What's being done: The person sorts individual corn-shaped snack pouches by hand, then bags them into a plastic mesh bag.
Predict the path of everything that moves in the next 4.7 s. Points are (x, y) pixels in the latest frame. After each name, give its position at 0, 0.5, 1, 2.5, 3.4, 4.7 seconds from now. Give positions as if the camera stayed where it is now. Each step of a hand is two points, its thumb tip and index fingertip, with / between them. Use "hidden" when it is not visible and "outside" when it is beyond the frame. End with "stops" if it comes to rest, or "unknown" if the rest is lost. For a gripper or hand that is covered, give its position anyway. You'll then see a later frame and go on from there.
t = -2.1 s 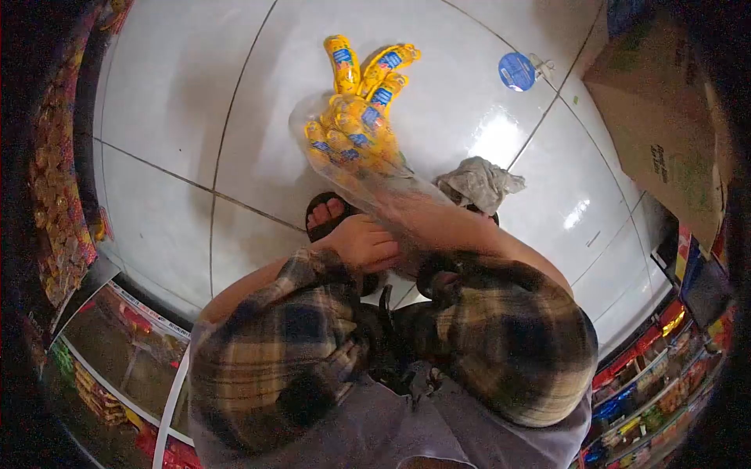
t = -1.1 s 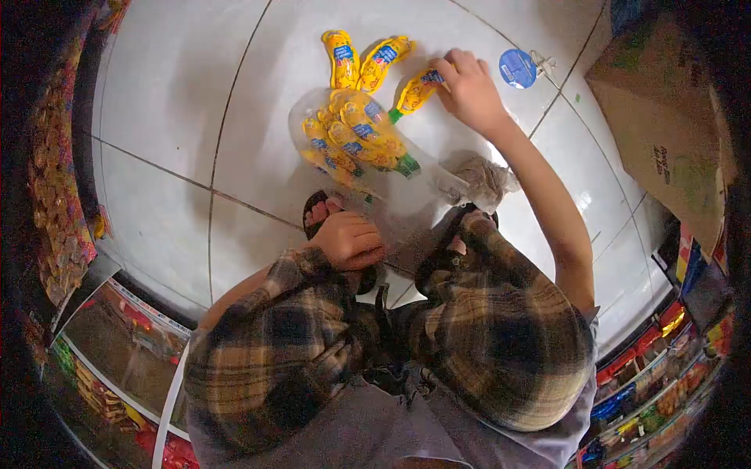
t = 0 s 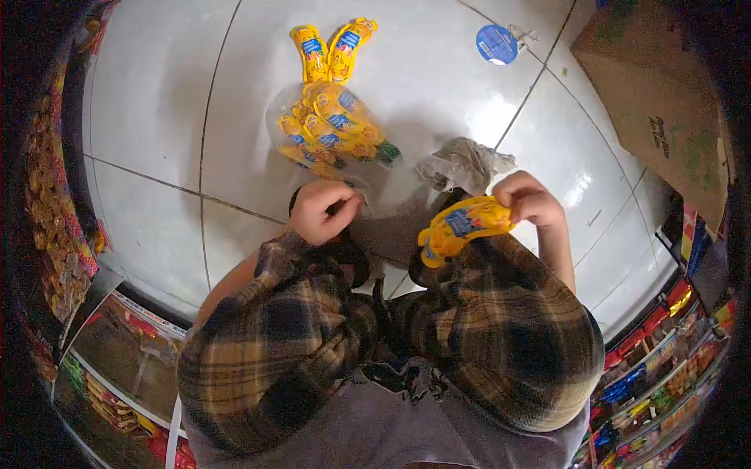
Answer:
yellow corn-shaped snack pouch: (466, 224) (435, 191) (335, 175) hidden hidden hidden
yellow corn-shaped snack pouch: (347, 46) (347, 46) (347, 46) (366, 31) (456, 120) hidden
left hand: (358, 203)/(351, 206) (351, 219)/(337, 226) (365, 239)/(353, 241) (360, 232)/(376, 220) (352, 201)/(347, 188) (359, 200)/(367, 190)
right hand: (517, 222)/(519, 207) (466, 202)/(466, 195) (382, 213)/(374, 199) (374, 77)/(353, 60) (470, 172)/(448, 156) (363, 194)/(352, 156)

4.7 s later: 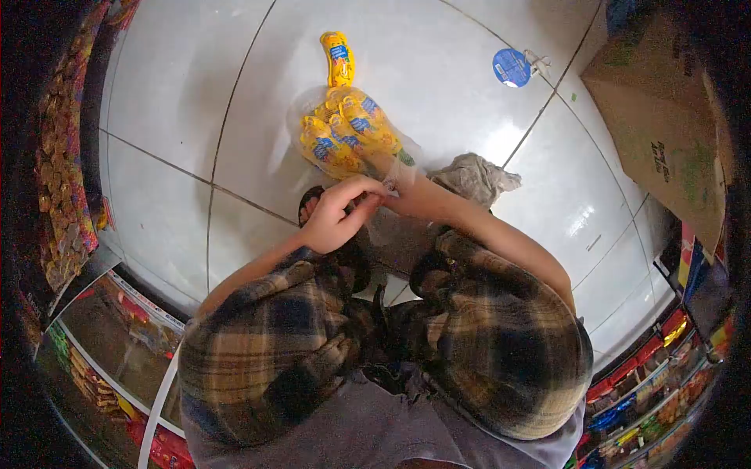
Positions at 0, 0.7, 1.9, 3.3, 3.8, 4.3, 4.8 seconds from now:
clear plastic bag of yellow snack pouches: (352, 143) (349, 138) (343, 134) (356, 143) (429, 119) (435, 64) (427, 50)
yellow corn-shaped snack pouch: (339, 59) (338, 56) (371, 154) hidden hidden hidden hidden
left hand: (374, 200)/(382, 191) (367, 200)/(370, 196) (365, 194)/(373, 184) (348, 191)/(359, 180) (327, 109)/(331, 108) (369, 17)/(368, 15) outside
right hand: (376, 197)/(370, 159) (358, 95)/(334, 75) (382, 179)/(378, 146) (476, 160)/(477, 156) (577, 106)/(576, 110) (513, 40)/(519, 18) (519, 19)/(499, 13)

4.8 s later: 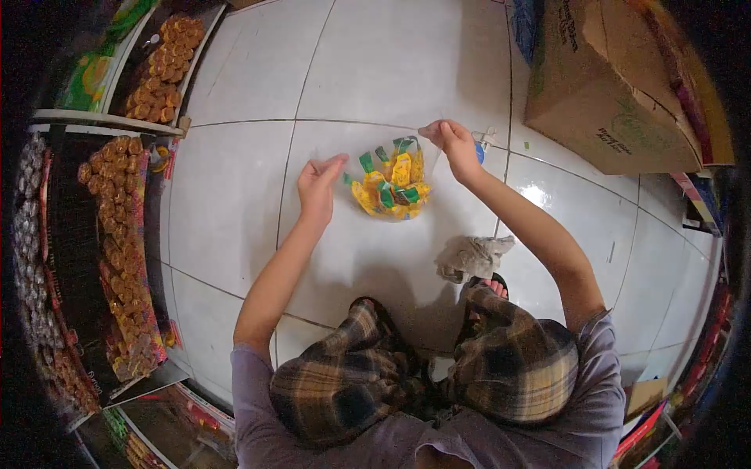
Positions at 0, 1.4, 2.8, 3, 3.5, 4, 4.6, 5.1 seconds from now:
clear plastic bag of yellow snack pouches: (388, 183) (416, 193) (412, 215) (413, 214) (418, 204) (420, 202) (418, 201) (413, 208)
left hand: (338, 162)/(332, 164) (396, 146)/(401, 157) (409, 143)/(402, 131) (412, 147)/(392, 128) (405, 177)/(407, 165) (407, 172)/(408, 168) (420, 175)/(427, 169) (416, 184)/(420, 194)
right hand: (437, 125)/(424, 128) (413, 132)/(410, 150) (398, 156)/(394, 155) (401, 151)/(397, 157) (405, 137)/(398, 152) (391, 154)/(389, 159) (392, 156)/(397, 146) (437, 120)/(436, 128)

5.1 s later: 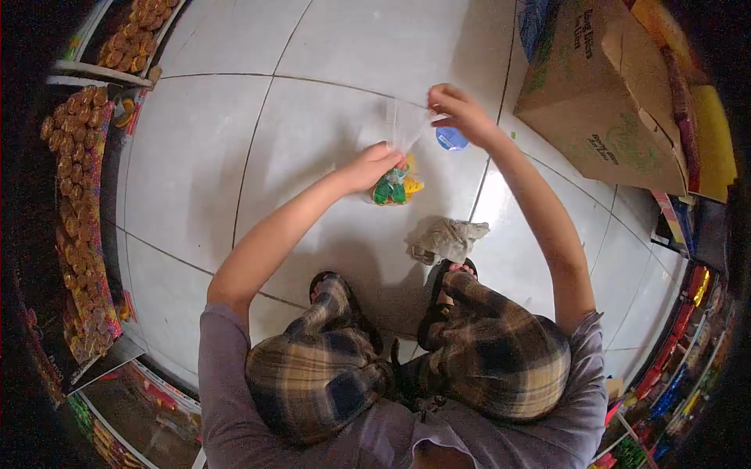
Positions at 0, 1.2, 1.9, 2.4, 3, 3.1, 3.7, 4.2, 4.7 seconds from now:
clear plastic bag of yellow snack pouches: (394, 182) (383, 208) (383, 211) (385, 214) (389, 218) stops
round blue label tag with rubber band: (451, 137) (436, 134) (424, 190) (430, 183) (424, 170) (423, 168) (417, 155) hidden hidden
left hand: (401, 156)/(403, 167) (388, 175)/(387, 193) (387, 174)/(387, 194) (385, 177)/(389, 194) (384, 183)/(391, 185) (385, 184)/(392, 181) (394, 191)/(395, 182) (382, 169)/(387, 169) (384, 183)/(387, 184)
right hand: (435, 93)/(430, 101) (444, 130)/(445, 128) (419, 164)/(406, 156) (422, 160)/(417, 140) (389, 190)/(391, 152) (385, 191)/(387, 152) (395, 185)/(393, 163) stops

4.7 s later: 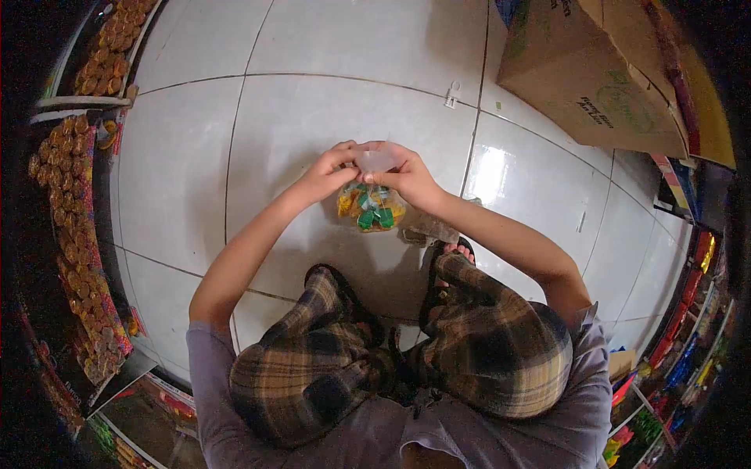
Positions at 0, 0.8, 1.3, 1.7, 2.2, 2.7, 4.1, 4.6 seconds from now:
round blue label tag with rubber band: hidden hidden (359, 160) (360, 157) (356, 161) hidden (355, 164) (347, 183)
left hand: (358, 168)/(363, 169) (359, 198)/(356, 193) (352, 195)/(357, 184) (355, 179)/(348, 177) (339, 135)/(353, 132) (366, 156)/(368, 135) (375, 173)/(376, 163) (359, 165)/(339, 153)
right hand: (369, 175)/(362, 149) (376, 170)/(375, 153) (380, 150)/(382, 142) (379, 154)/(382, 143) (380, 159)/(382, 146) (380, 158)/(382, 149) (388, 176)/(382, 168) (392, 177)/(392, 167)

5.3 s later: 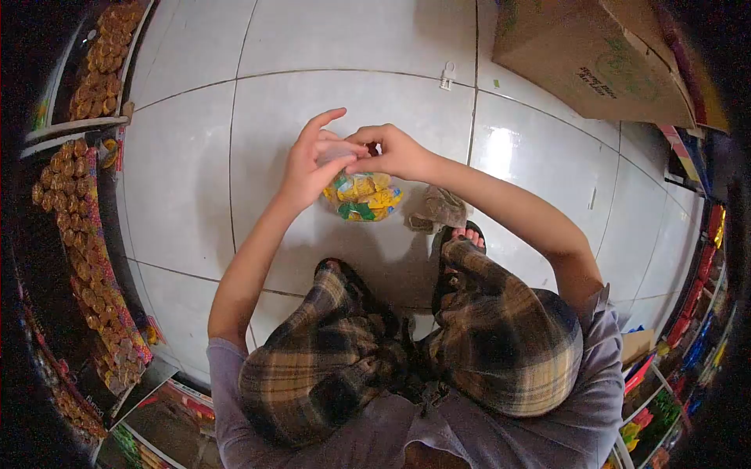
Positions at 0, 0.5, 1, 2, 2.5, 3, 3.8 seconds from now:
clear plastic bag of yellow snack pouches: (361, 192) (365, 194) (373, 190) (372, 179) (368, 177) (372, 185) (371, 183)
round blue label tag with rubber band: (343, 151) (343, 134) (354, 125) hidden hidden hidden hidden
left hand: (352, 158)/(345, 114) (356, 154)/(342, 101) (365, 149)/(354, 95) (342, 133)/(349, 136) (332, 136)/(339, 139) (358, 148)/(365, 134) (351, 167)/(352, 147)
right hand: (351, 169)/(348, 157) (352, 170)/(349, 161) (359, 167)/(360, 156) (361, 136)/(356, 145) (369, 141)/(364, 140) (361, 160)/(358, 158) (364, 143)/(365, 144)

